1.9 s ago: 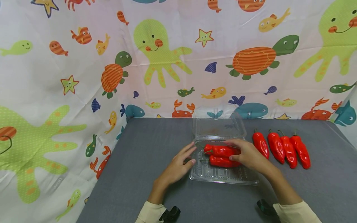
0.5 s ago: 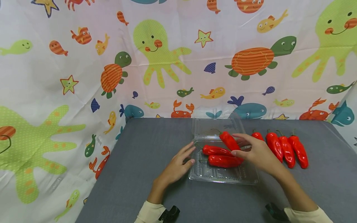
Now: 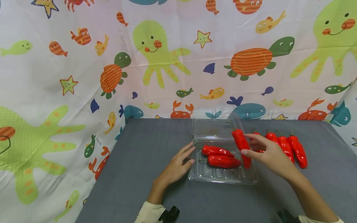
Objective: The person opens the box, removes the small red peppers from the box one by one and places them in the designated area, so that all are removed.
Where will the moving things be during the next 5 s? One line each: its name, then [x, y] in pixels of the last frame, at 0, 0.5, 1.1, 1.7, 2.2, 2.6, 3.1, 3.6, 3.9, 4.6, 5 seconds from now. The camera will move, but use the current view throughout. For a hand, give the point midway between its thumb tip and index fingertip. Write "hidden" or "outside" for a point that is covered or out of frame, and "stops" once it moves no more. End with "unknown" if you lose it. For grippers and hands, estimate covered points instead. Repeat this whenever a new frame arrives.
small red pepper: [243, 147] [252, 156] [264, 165] [269, 174] [273, 182] [273, 184] [272, 186] [269, 187] [267, 185] stops
right hand: [243, 142] [253, 148] [264, 156] [269, 164] [271, 173] [273, 177] [273, 179] [273, 177] [273, 172] [266, 159] [256, 156]

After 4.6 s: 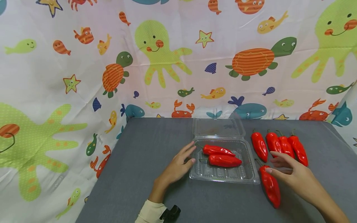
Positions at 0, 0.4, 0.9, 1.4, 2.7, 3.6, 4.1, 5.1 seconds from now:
small red pepper: [224, 161] [224, 161] [224, 161] [224, 161] [222, 163] [221, 167] [221, 167] [232, 156]
right hand: [267, 159] [257, 156] [243, 151] [233, 151] [222, 157] [220, 162] [220, 163] [231, 151]

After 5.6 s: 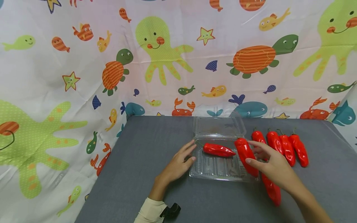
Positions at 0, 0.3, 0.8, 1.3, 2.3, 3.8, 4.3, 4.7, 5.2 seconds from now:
small red pepper: [247, 157] [256, 159] [268, 164] [280, 170] [290, 183] [289, 186] stops
right hand: [246, 150] [255, 152] [267, 156] [279, 163] [290, 178] [291, 172] [276, 157] [260, 150] [243, 145]

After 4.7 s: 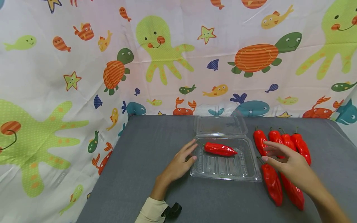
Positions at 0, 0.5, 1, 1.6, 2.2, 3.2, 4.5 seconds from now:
small red pepper: [220, 149] [220, 149] [220, 149] [220, 149] [218, 154] [217, 157] [222, 157]
right hand: [262, 150] [245, 145] [231, 145] [224, 146] [222, 150] [218, 155] [223, 155]

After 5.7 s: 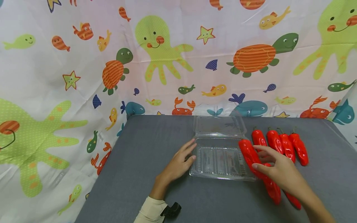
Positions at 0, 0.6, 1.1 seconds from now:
small red pepper: [252, 158] [276, 163] [292, 173]
right hand: [252, 155] [277, 160] [294, 171]

